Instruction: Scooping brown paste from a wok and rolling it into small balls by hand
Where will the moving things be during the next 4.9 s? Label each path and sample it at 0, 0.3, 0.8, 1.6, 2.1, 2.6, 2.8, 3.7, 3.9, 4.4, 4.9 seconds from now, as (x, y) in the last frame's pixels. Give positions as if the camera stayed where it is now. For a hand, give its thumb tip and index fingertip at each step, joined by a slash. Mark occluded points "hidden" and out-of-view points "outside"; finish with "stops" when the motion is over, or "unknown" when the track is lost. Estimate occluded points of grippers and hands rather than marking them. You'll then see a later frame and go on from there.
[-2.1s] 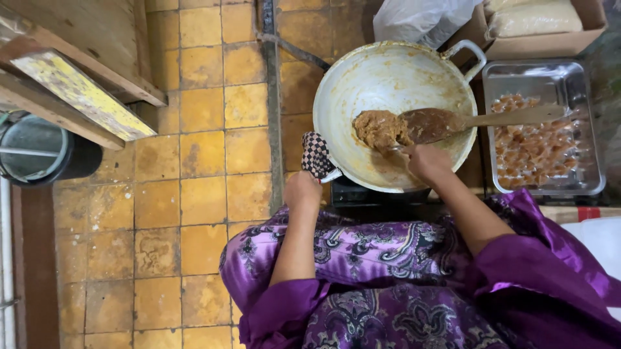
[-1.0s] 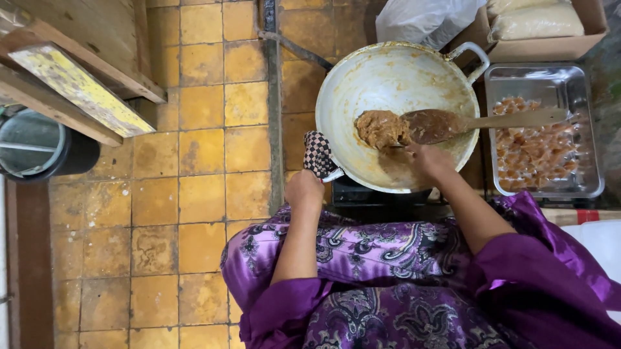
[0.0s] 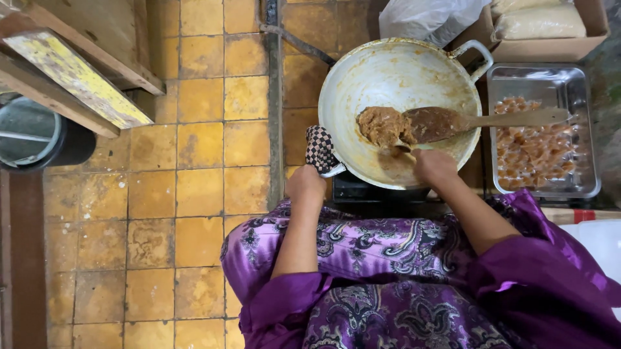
small metal spoon: (405, 150) (411, 153) (407, 156) (455, 149) (447, 154) (448, 163) (447, 163) hidden hidden (462, 203) (462, 203)
small brown paste ball: hidden hidden hidden (431, 131) (431, 142) (428, 151) (426, 152) (403, 148) (411, 160) (442, 210) (461, 225)
clear plastic wrapper: hidden hidden hidden (383, 158) (422, 162) (428, 171) (428, 169) (400, 146) (408, 160) (440, 210) (462, 226)
left hand: (314, 179)/(314, 180) (316, 179)/(315, 181) (326, 185)/(335, 180) (384, 165)/(381, 140) (427, 171)/(420, 135) (425, 170)/(416, 133) (421, 169)/(411, 132) (391, 159)/(377, 135) (398, 163)/(392, 149) (425, 204)/(430, 196) (469, 241)/(467, 209)
right hand: (416, 163)/(411, 157) (420, 171)/(416, 165) (417, 164)/(414, 163) (467, 173)/(461, 148) (456, 183)/(455, 163) (447, 185)/(447, 170) (446, 184)/(447, 171) (423, 153)/(417, 146) (424, 174)/(422, 159) (462, 216)/(450, 200) (494, 247)/(490, 200)

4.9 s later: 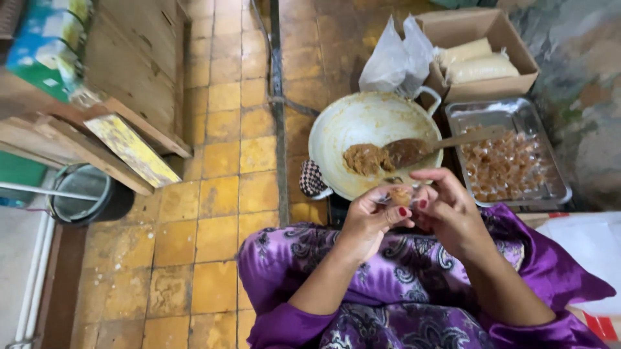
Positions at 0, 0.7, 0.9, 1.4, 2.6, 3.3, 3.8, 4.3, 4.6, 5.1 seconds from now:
small brown paste ball: (401, 196) (408, 192) (418, 198) (425, 208) (412, 178) (397, 140) (400, 144) (412, 155) (418, 161) (415, 159)
clear plastic wrapper: (402, 197) (417, 196) (418, 198) (425, 208) (412, 178) (397, 140) (400, 144) (412, 155) stops
left hand: (407, 205)/(406, 186) (411, 195)/(408, 180) (418, 207)/(416, 187) (421, 210)/(422, 195) (404, 169)/(408, 166) (388, 134)/(390, 131) (390, 143)/(392, 133) (405, 157)/(403, 146) (410, 163)/(412, 154) (409, 161)/(411, 153)
right hand: (424, 206)/(417, 175) (429, 205)/(432, 200) (435, 205)/(442, 175) (458, 204)/(397, 157) (424, 165)/(418, 169) (413, 133)/(410, 122) (408, 148)/(407, 131) (424, 158)/(421, 148) (428, 164)/(423, 156) (438, 159)/(422, 151)

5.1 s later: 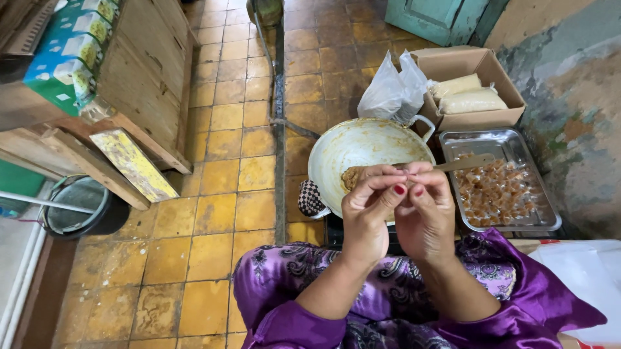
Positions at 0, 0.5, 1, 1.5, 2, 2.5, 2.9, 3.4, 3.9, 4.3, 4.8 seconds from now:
small brown paste ball: (408, 184) (410, 188) (409, 187) (408, 187) (407, 188) (427, 204) (438, 212) (448, 221) hidden hidden hidden
clear plastic wrapper: (408, 182) (410, 186) (409, 186) (408, 187) (407, 188) (427, 204) (438, 212) (448, 221) hidden hidden hidden
left hand: (402, 186)/(404, 178) (407, 189)/(405, 177) (412, 196)/(412, 188) (396, 182)/(396, 172) (399, 189)/(398, 184) (408, 197)/(408, 190) (412, 194)/(412, 187) (382, 204)/(379, 193) (364, 208)/(364, 199) (373, 210)/(373, 201) (425, 229)/(427, 220)
right hand: (428, 185)/(414, 178) (424, 188)/(420, 184) (424, 187)/(419, 182) (417, 180)/(410, 173) (416, 191)/(416, 186) (422, 196)/(416, 193) (425, 194)/(419, 192) (459, 211)/(453, 207) (581, 250)/(588, 241) (568, 288)/(565, 287) (561, 256)/(570, 248)

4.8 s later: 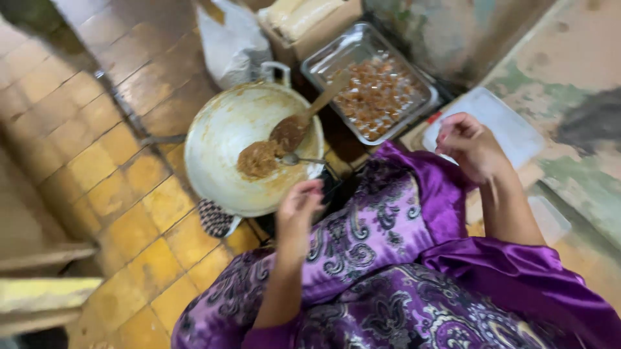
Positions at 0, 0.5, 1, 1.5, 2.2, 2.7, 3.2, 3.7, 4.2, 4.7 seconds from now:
small metal spoon: (298, 160) (298, 160) (295, 159) (261, 166) (274, 172) (266, 172) (267, 179) (274, 176) stops
clear plastic wrapper: (441, 145) (286, 183) (212, 225) (217, 227) (224, 225) stops
left hand: (318, 194)/(316, 183) (275, 195)/(271, 190) (208, 227)/(204, 223) (211, 230)/(207, 227) (221, 228)/(218, 225) stops
right hand: (439, 140)/(442, 128) (302, 193)/(292, 168) (306, 155)/(308, 150) (277, 170)/(273, 168) (286, 177)/(288, 175) (280, 178)/(283, 176) (280, 180)/(283, 178) (289, 179)/(288, 177) (292, 176)/(295, 173) (293, 176)/(290, 175)

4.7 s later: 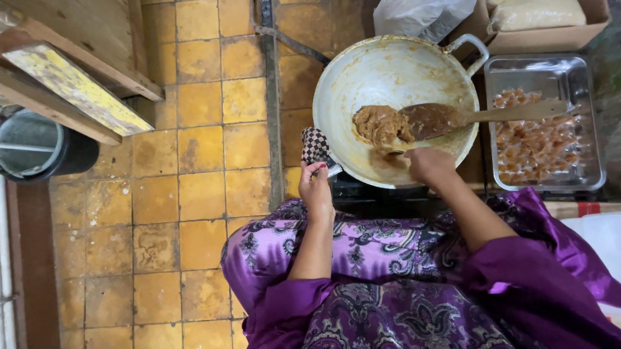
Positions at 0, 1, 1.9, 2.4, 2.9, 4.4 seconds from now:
small metal spoon: (397, 153) (405, 154) (411, 149) (401, 159) (408, 153) (430, 162)
clear plastic wrapper: (328, 168) (327, 167) (325, 167) (326, 166) (327, 165) (409, 177)
left hand: (324, 169)/(322, 162) (325, 168)/(322, 162) (324, 167)/(322, 162) (325, 168)/(323, 161) (331, 169)/(323, 152) (415, 181)/(401, 144)
right hand: (414, 165)/(406, 161) (420, 164)/(412, 161) (425, 160)/(426, 162) (410, 172)/(407, 166) (423, 163)/(420, 160) (443, 191)/(439, 175)

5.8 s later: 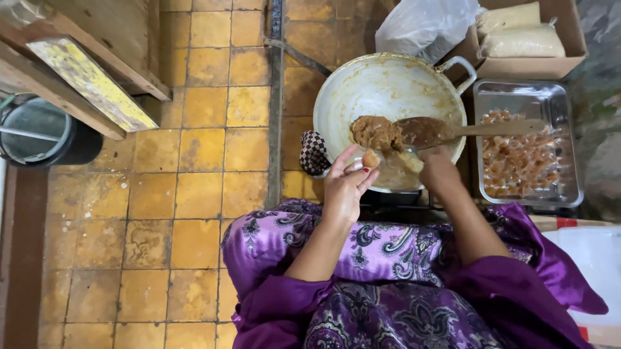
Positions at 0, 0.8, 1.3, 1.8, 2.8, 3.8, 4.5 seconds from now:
small metal spoon: (411, 149) (412, 167) (412, 167) hidden hidden hidden hidden
small brown paste ball: (370, 160) (392, 180) (410, 205) (415, 210) (434, 203) (460, 234) hidden
clear plastic wrapper: (369, 162) (391, 179) (408, 205) (417, 212) (447, 207) (460, 234) hidden
left hand: (366, 171)/(354, 146) (381, 188)/(373, 155) (394, 202)/(399, 174) (416, 221)/(421, 194) (445, 209)/(442, 185) (452, 239)/(455, 218) (484, 261)/(484, 233)
right hand: (427, 170)/(421, 161) (409, 183)/(405, 171) (431, 212)/(420, 198) (443, 222)/(432, 181) (460, 216)/(464, 212) (473, 234)/(435, 189) (487, 248)/(447, 189)

